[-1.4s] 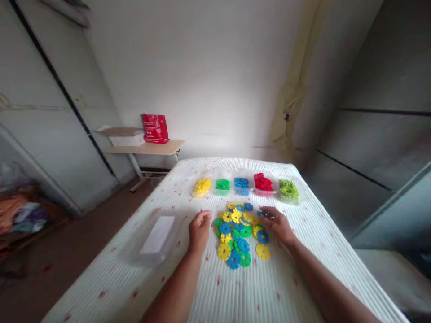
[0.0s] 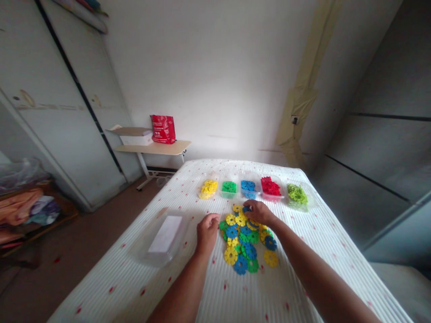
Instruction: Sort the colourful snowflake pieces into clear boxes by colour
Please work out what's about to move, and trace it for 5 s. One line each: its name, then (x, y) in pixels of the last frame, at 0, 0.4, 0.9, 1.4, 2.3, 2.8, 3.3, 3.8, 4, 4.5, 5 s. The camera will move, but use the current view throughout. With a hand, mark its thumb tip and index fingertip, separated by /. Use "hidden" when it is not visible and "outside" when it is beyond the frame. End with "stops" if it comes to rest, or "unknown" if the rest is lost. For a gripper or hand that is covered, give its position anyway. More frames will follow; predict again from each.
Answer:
blue snowflake piece: (247, 209) (249, 194) hidden hidden hidden hidden hidden hidden hidden hidden hidden
yellow snowflake pieces: (231, 220) (231, 220) (231, 220) (231, 220) (226, 224) (235, 217) (238, 220) (221, 204) (211, 182) hidden hidden
left hand: (217, 218)/(220, 218) (217, 218)/(220, 217) (217, 219)/(220, 218) (227, 226)/(229, 214) (228, 232)/(230, 220) (236, 225)/(237, 214) (238, 226)/(241, 218) (222, 208)/(224, 203) (212, 186)/(212, 181) (219, 211)/(222, 209) (227, 233)/(225, 227)
right hand: (248, 214)/(243, 207) (247, 198)/(245, 191) (259, 201)/(256, 202) (273, 216)/(271, 219) stops

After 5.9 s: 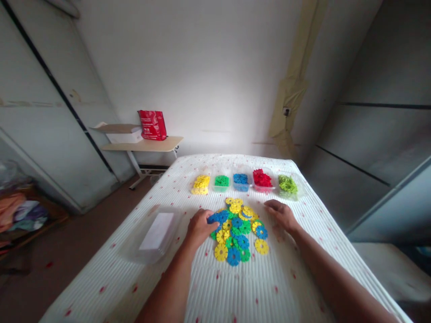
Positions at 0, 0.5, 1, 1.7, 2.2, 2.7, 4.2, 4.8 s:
blue snowflake pieces: (261, 232) (266, 230) (238, 220) (236, 221) (237, 233) (232, 262) hidden hidden
left hand: (216, 223)/(214, 217) (214, 223)/(214, 217) (214, 222)/(213, 215) (214, 221)/(213, 214) (215, 221)/(213, 214) (214, 221)/(213, 214) (220, 214)/(222, 210) (233, 212)/(239, 207)
right hand: (266, 208)/(264, 208) (263, 234)/(258, 222) (236, 225)/(235, 219) (234, 228)/(232, 221) (233, 242)/(229, 233) (236, 267)/(231, 259) (269, 205)/(267, 209) (268, 207)/(266, 208)

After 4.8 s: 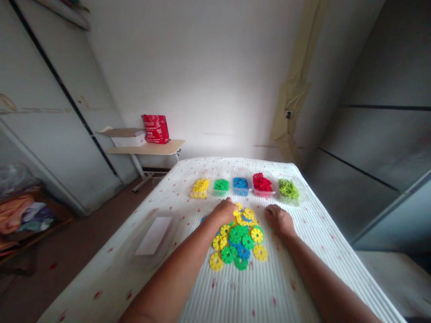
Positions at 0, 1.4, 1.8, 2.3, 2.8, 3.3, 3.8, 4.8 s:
yellow snowflake pieces: hidden (228, 206) (230, 205) (238, 206) (236, 206) (241, 207) (241, 206) (203, 195)
left hand: (231, 218)/(238, 213) (229, 207)/(227, 203) (229, 208)/(228, 205) (238, 209)/(239, 206) (236, 209)/(237, 203) (239, 211)/(241, 205) (240, 212)/(241, 204) (206, 196)/(207, 194)

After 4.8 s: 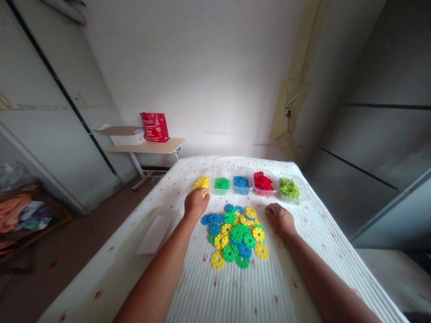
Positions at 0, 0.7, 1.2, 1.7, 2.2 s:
yellow snowflake piece: (259, 234) (259, 234) (269, 232) (273, 222) (277, 228)
green snowflake piece: (260, 229) (260, 229) (265, 231) (268, 221) (268, 221)
left hand: (207, 195)/(209, 193) (199, 217)/(204, 215) stops
right hand: (269, 211)/(267, 214) (267, 220)/(264, 217) (264, 224)/(261, 222) (276, 213)/(273, 213) (283, 226)/(278, 226)

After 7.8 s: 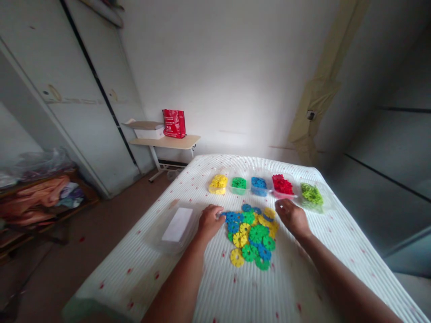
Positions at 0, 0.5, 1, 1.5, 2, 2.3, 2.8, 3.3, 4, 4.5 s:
blue snowflake pieces: (223, 215) (229, 216) (228, 213) (237, 216) (235, 214) (251, 189) hidden hidden hidden hidden
left hand: (222, 217)/(224, 211) (232, 222)/(231, 214) (232, 216)/(231, 208) (238, 221)/(239, 211) (236, 219)/(237, 208) (251, 194)/(251, 186) (240, 200)/(246, 196) (222, 214)/(227, 213) stops
right hand: (277, 206)/(275, 208) (284, 213)/(281, 214) (284, 213)/(281, 215) (283, 213)/(281, 215) (284, 213)/(280, 215) (284, 213)/(280, 215) (284, 213)/(280, 213) (269, 211)/(272, 207) (270, 209)/(270, 211) (268, 217)/(268, 212)

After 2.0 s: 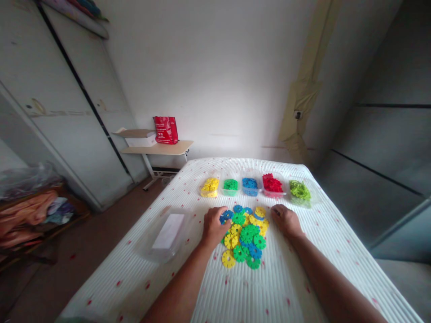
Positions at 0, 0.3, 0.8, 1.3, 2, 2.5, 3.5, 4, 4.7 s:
blue snowflake pieces: (226, 216) (240, 191) hidden hidden hidden hidden hidden hidden hidden
yellow snowflake pieces: (259, 212) (259, 212) (259, 212) (260, 213) (261, 213) (260, 212) (256, 221) (258, 217) (236, 204)
left hand: (227, 221)/(227, 210) (241, 195)/(240, 187) (231, 202)/(236, 198) (213, 218)/(219, 216) stops
right hand: (273, 211)/(271, 214) (273, 211)/(270, 213) (274, 211)/(270, 212) (259, 210)/(263, 206) (260, 209)/(261, 211) (259, 217)/(259, 212) (256, 228)/(250, 220) (258, 219)/(254, 215) (234, 207)/(232, 201)

